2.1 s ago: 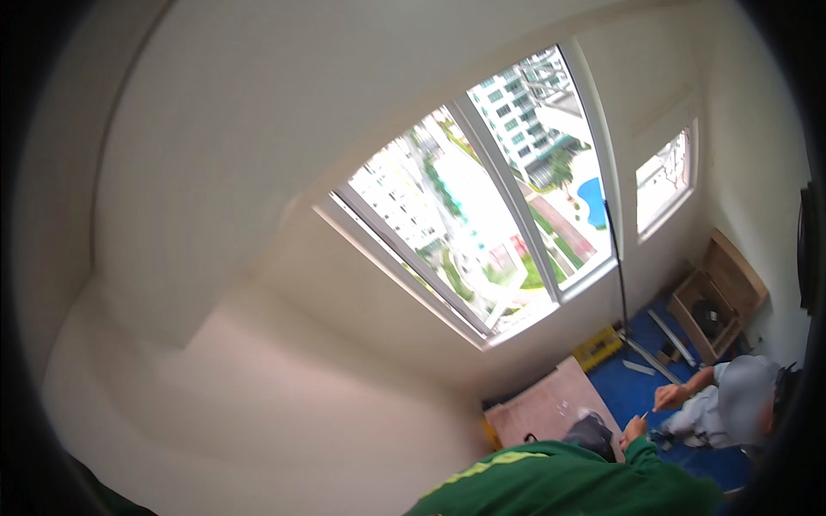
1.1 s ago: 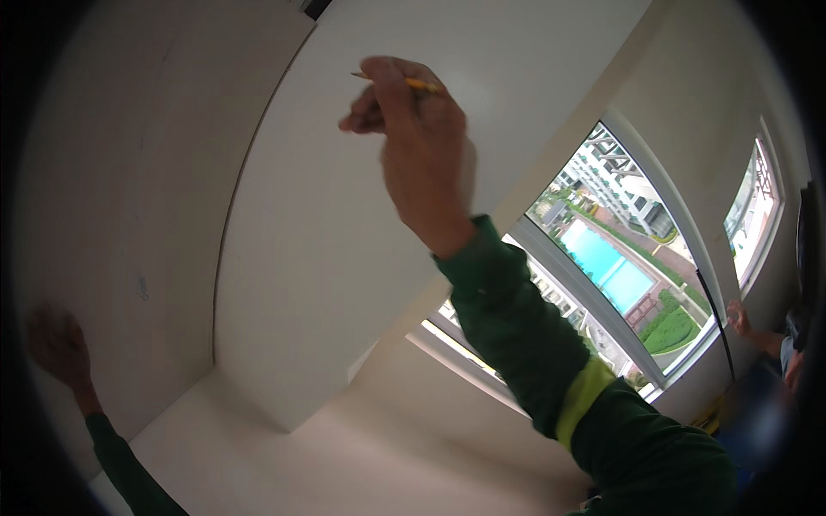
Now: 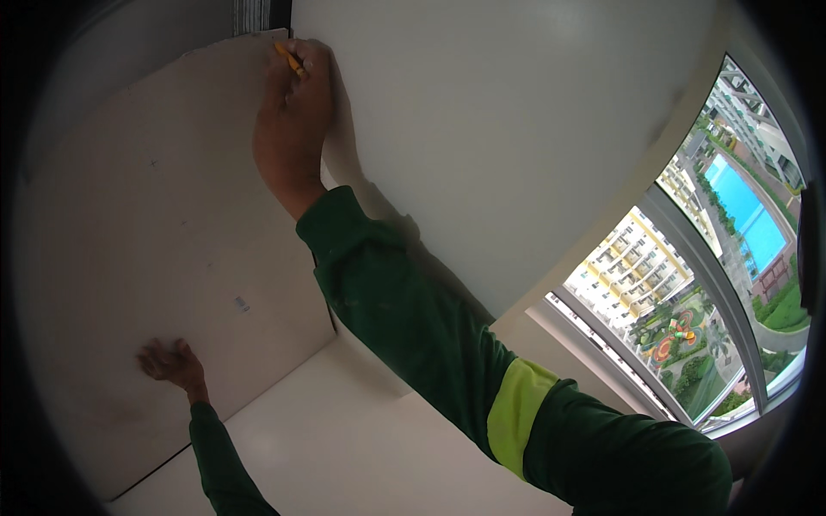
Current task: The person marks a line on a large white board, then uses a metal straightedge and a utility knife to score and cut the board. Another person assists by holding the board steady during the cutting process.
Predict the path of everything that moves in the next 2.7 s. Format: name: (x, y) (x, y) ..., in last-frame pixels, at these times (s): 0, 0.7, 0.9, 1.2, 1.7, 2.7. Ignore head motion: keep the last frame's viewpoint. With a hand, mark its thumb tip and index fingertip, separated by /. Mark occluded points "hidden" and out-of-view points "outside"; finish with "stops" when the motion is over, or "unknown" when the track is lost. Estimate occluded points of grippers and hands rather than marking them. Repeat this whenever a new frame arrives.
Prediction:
large white board: (161, 271) (148, 256) (147, 253) (143, 252) (146, 253) (149, 248)

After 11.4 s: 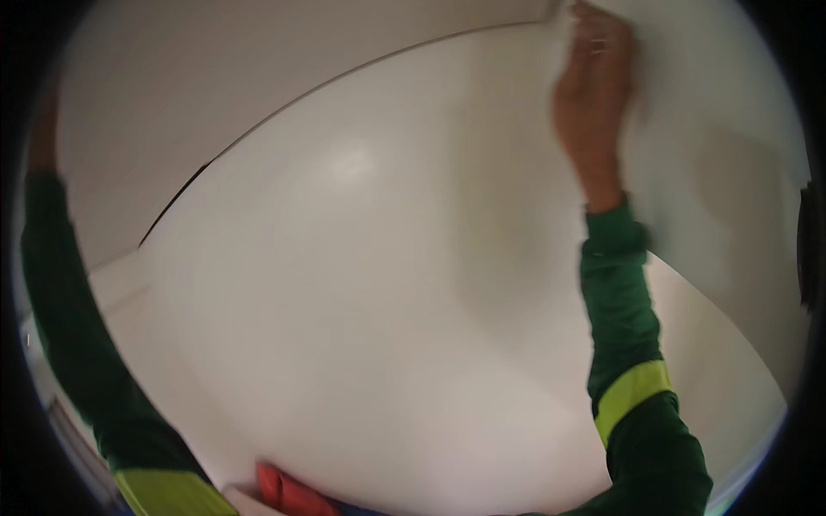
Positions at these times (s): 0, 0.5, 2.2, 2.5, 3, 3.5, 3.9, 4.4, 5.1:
large white board: hidden (164, 129) (316, 56) (135, 192) (141, 231) (153, 281) (214, 402) (228, 491) (327, 482)
right hand: (571, 29)/(574, 22) outside unknown

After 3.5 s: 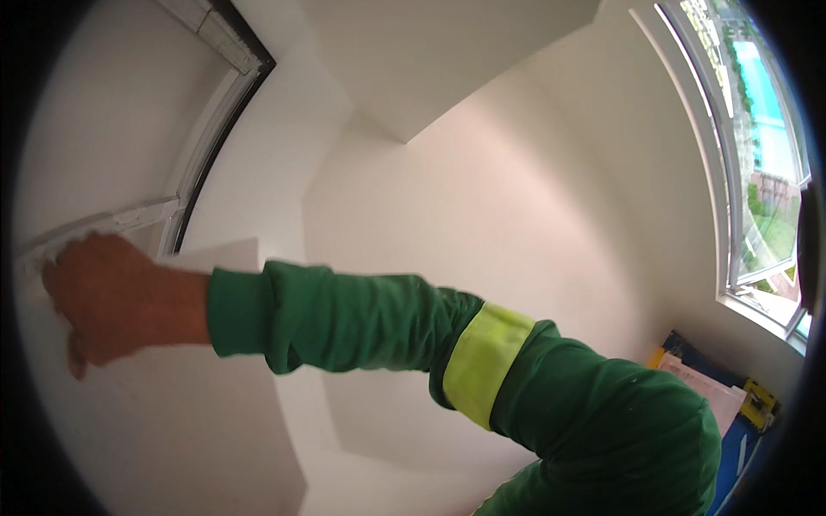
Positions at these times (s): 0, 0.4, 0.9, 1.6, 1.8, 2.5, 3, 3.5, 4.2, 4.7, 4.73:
large white board: (174, 413) (277, 472) outside (432, 484) (436, 486) (426, 501) outside outside outside outside outside
right hand: (98, 371)/(89, 304) (185, 480)/(157, 431) (305, 514)/(286, 487) (341, 464)/(332, 444) (344, 461)/(336, 442) (327, 418)/(331, 405) (468, 476)/(479, 462) (491, 487)/(503, 476) outside/(492, 511) outside outside

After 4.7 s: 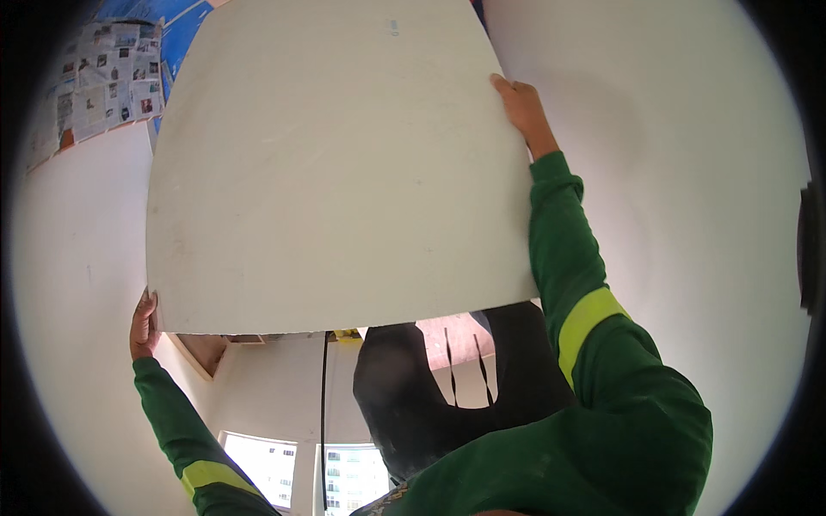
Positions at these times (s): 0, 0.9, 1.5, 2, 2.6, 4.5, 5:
large white board: (336, 155) (546, 22) (255, 103) (297, 154) (322, 150) (310, 135) (310, 135)
yellow pencil: hidden (617, 125) hidden hidden hidden (525, 291) (542, 345)
right hand: (487, 75)/(495, 93) (606, 80)/(570, 102) (477, 327)/(472, 339) (507, 315)/(497, 327) (439, 324)/(438, 317) (515, 287)/(515, 282) (535, 350)/(543, 344)

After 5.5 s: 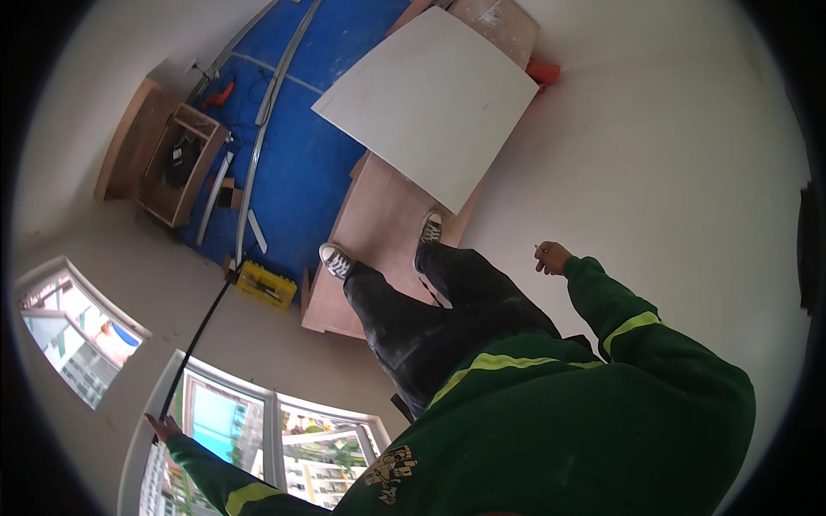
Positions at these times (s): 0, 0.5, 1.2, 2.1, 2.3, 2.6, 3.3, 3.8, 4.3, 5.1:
yellow pencil: (539, 249) (537, 259) (538, 248) (535, 254) (536, 247) (508, 260) (504, 280) (536, 258) (534, 275) (542, 239)
long black metal straightedge: (191, 348) (191, 348) (191, 348) (196, 353) (204, 355) (218, 355) (285, 331) (285, 292) (356, 105) (483, 123)
left hand: (164, 414)/(141, 408) (142, 400)/(148, 404) (136, 396)/(143, 400) (170, 399)/(161, 401) (178, 407)/(176, 407) (206, 424)/(202, 427) outside (360, 487)/(361, 501) (376, 331)/(368, 348) (456, 169)/(449, 188)
right hand: (536, 253)/(536, 257) (533, 263)/(534, 267) (533, 252)/(535, 256) (529, 258)/(532, 262) (530, 250)/(532, 254) (506, 263)/(507, 268) (500, 289)/(504, 288) (529, 263)/(532, 271) (532, 288)/(534, 288) (537, 245)/(540, 257)

